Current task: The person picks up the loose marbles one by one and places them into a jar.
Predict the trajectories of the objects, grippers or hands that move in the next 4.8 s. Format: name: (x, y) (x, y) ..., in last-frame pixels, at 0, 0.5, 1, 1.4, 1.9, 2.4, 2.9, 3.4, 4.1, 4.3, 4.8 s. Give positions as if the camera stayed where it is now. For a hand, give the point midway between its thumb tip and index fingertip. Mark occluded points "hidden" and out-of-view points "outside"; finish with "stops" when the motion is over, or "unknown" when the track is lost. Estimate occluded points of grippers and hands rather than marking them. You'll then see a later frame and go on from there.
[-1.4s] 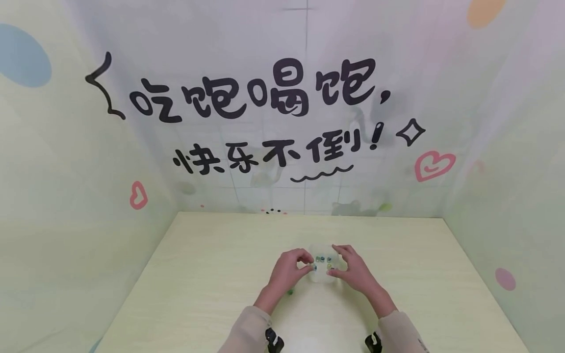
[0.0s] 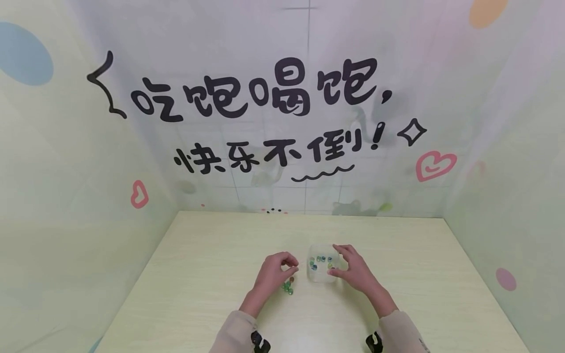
pale glass marble: hidden hidden hidden (284, 284) (284, 284) (284, 284) (285, 279) (287, 274) (294, 267) (297, 264) (306, 261)
left hand: (290, 266) (285, 270) (281, 275) (278, 280) (277, 283) (277, 283) (277, 279) (280, 273) (287, 265) (290, 263) (298, 261)

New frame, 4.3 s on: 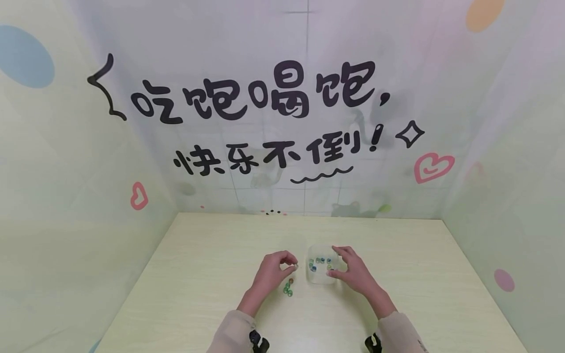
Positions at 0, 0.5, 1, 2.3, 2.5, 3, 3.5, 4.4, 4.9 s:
pale glass marble: (297, 266) (305, 263) (312, 263) hidden hidden hidden hidden hidden hidden
left hand: (289, 265) (298, 262) (304, 263) (290, 271) (287, 273) stops

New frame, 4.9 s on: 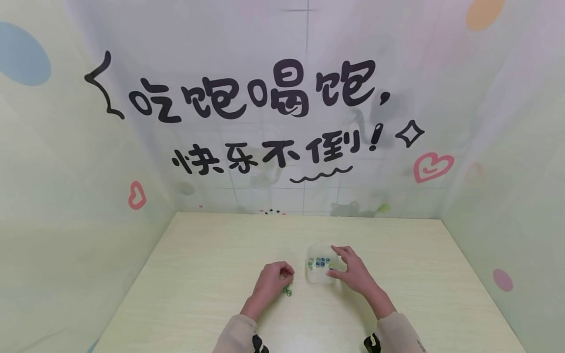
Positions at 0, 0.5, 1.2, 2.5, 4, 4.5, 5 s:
reddish glass marble: (291, 277) (293, 272) (299, 264) (314, 262) hidden hidden hidden
left hand: (286, 276) (287, 273) (291, 264) (307, 261) (286, 268) (280, 275) (278, 282)

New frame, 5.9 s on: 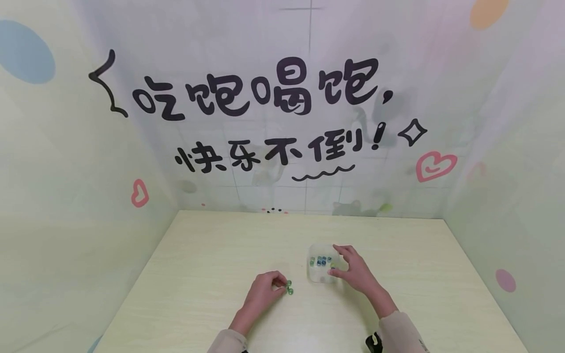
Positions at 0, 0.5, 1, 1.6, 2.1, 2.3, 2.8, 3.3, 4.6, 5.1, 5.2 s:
green glass marble: (286, 287) (286, 287) (285, 284) (288, 276) (292, 269) (295, 267) (303, 262) (310, 261) hidden hidden hidden
left hand: (279, 287) (279, 286) (278, 283) (279, 275) (284, 268) (287, 265) (295, 261) (301, 260) (297, 261) (289, 267) (289, 268)

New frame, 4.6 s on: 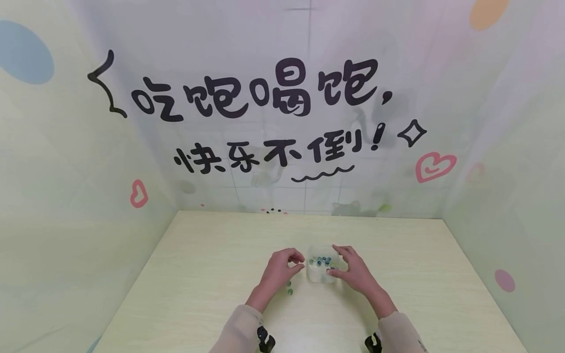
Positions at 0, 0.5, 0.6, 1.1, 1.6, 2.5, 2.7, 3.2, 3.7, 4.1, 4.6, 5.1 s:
green glass marble: (289, 283) (289, 283) (289, 283) (289, 283) (289, 282) (289, 281) (289, 281) (290, 278) (294, 271) (300, 265) (307, 263) (313, 262)
left hand: (296, 263) (289, 268) (288, 269) (285, 274) (283, 280) (282, 282) (282, 282) (282, 278) (287, 271) (292, 266) (300, 262) (306, 262)

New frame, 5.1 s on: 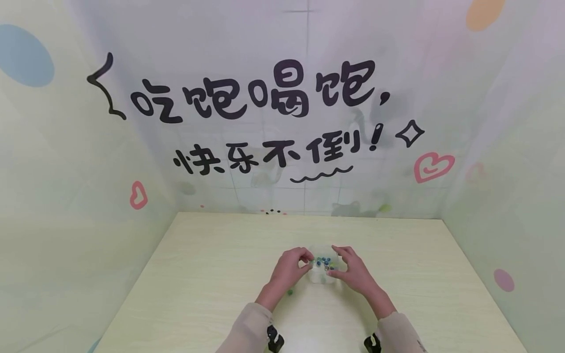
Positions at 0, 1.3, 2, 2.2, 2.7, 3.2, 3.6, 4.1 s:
green glass marble: (290, 292) (290, 292) (290, 292) (290, 292) (290, 292) (290, 291) (290, 290) (292, 281)
left hand: (305, 263) (291, 270) (284, 277) (283, 280) (283, 286) (284, 290) (284, 290) (285, 282)

